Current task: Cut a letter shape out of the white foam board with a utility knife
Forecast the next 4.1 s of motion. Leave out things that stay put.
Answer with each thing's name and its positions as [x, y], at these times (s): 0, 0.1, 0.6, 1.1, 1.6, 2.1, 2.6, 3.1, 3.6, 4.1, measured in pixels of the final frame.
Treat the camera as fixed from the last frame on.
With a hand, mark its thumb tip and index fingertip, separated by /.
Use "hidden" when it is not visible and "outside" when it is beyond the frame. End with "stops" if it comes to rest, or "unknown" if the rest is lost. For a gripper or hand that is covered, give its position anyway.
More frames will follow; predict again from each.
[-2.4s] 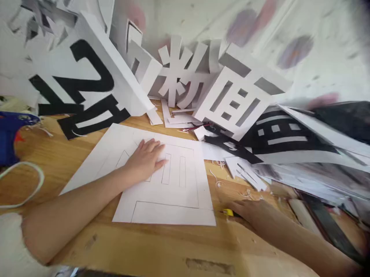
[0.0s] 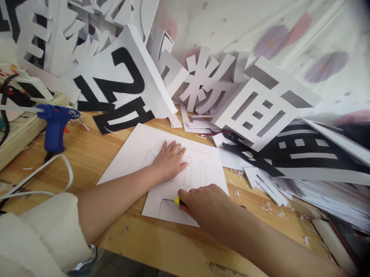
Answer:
yellow and black utility knife: [181, 202] [182, 202] [216, 211] [243, 220] [266, 206] [287, 225] [287, 225] [287, 225] [287, 225] [267, 203]
white foam board with traced letter outlines: [171, 177] [171, 177] [171, 177] [171, 177] [171, 177] [171, 177] [171, 177] [171, 177] [168, 170] [165, 170]
narrow white foam board strip: [173, 213] [173, 213] [173, 213] [173, 213] [173, 213] [191, 219] [264, 174] [267, 181] stops
right hand: [185, 205]/[191, 208] [187, 205]/[193, 208] [213, 212]/[222, 218] [240, 221]/[248, 226] [253, 202]/[258, 200] [225, 241]/[220, 225] [274, 200]/[283, 192] [237, 206]/[242, 203] [234, 198]/[231, 200] [256, 200]/[255, 201]

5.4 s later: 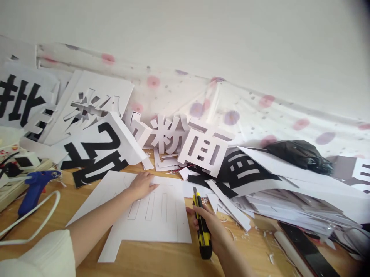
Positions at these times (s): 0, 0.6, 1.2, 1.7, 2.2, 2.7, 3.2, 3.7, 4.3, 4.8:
yellow and black utility knife: [202, 225] [217, 211] [209, 219] [193, 216] [197, 214] [198, 214] [198, 213] [205, 209] [200, 212] [202, 213]
white foam board with traced letter outlines: [134, 210] [132, 215] [140, 205] [142, 206] [142, 206] stops
left hand: [158, 185]/[155, 181] [157, 172]/[147, 178] [154, 160]/[145, 169] [156, 160]/[146, 169] [157, 161]/[148, 170] [158, 161]/[149, 170] [157, 161]/[147, 170] [157, 162]/[147, 170] [157, 163]/[146, 170] [157, 164]/[149, 171]
right hand: [193, 204]/[196, 207] [223, 192]/[212, 194] [199, 221]/[202, 214] [191, 225]/[186, 211] [192, 220]/[188, 209] [192, 220]/[188, 207] [193, 219]/[189, 207] [199, 215]/[196, 205] [196, 216]/[192, 207] [198, 217]/[194, 208]

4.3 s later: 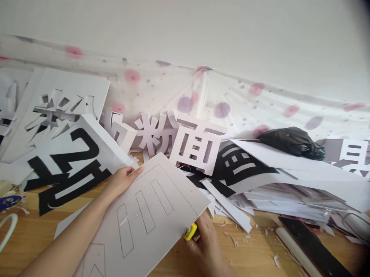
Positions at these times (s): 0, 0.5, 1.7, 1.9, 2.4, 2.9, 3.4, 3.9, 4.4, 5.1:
yellow and black utility knife: [192, 232] [195, 232] [197, 229] [204, 223] [202, 223] [200, 226] [197, 228] [198, 226] [205, 220] [204, 223]
right hand: [190, 229]/[184, 221] [193, 230]/[186, 221] [194, 229]/[188, 221] [199, 224]/[193, 215] [197, 224]/[192, 215] [197, 226]/[190, 215] [195, 228]/[188, 220] [196, 226]/[191, 220] [200, 221]/[196, 213] [201, 223]/[196, 216]

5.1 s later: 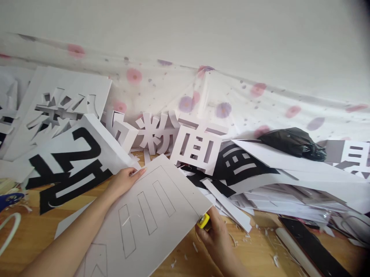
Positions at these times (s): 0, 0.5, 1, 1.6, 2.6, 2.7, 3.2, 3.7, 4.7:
yellow and black utility knife: [205, 222] [201, 226] [202, 223] [207, 219] [194, 230] [197, 228] [204, 221] [219, 212] [218, 213]
white foam board with traced letter outlines: [128, 228] [128, 227] [129, 228] [127, 228] [128, 227] [127, 227] [128, 227] [129, 233] [120, 250]
left hand: [145, 171]/[136, 180] [145, 171]/[136, 181] [144, 170]/[134, 180] [143, 170]/[134, 179] [143, 170]/[133, 180] [143, 169]/[133, 179] [143, 169]/[135, 180] [146, 181]/[138, 184] [130, 191]/[128, 191]
right hand: [202, 222]/[197, 216] [199, 227]/[192, 219] [200, 223]/[193, 214] [202, 219]/[200, 215] [193, 231]/[185, 222] [195, 227]/[187, 217] [199, 222]/[195, 215] [215, 202]/[217, 203] [214, 203]/[216, 201]

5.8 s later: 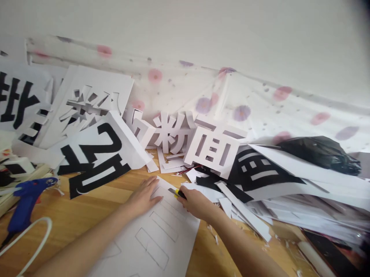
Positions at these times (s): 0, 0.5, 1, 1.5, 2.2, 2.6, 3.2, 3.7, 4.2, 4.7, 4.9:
yellow and black utility knife: [182, 195] [171, 188] [171, 189] [170, 189] [168, 186] [169, 187] [170, 188] [172, 190] [172, 191] stops
right hand: [180, 197]/[181, 200] [171, 191]/[172, 191] [170, 192]/[172, 193] [169, 191]/[171, 191] [168, 191]/[171, 191] [169, 191]/[171, 192] [171, 192]/[172, 193] [171, 193]/[173, 196] [171, 194]/[174, 196] stops

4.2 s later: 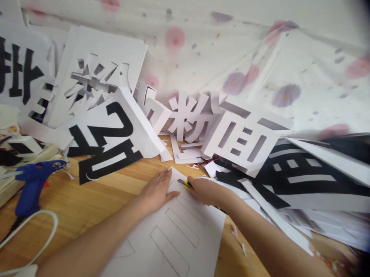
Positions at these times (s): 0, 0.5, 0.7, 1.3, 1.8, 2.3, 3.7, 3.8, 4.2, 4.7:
yellow and black utility knife: [189, 185] [190, 185] [192, 186] [193, 188] [195, 190] [197, 191] [203, 197] [204, 197] [206, 199] [209, 201]
right hand: [189, 189]/[191, 190] [190, 189]/[192, 190] [191, 190]/[193, 192] [194, 191]/[195, 193] [197, 193]/[197, 194] [198, 194]/[198, 195] [205, 200]/[206, 201] [206, 201]/[207, 202] [209, 204]/[209, 204] [212, 206]/[212, 207]

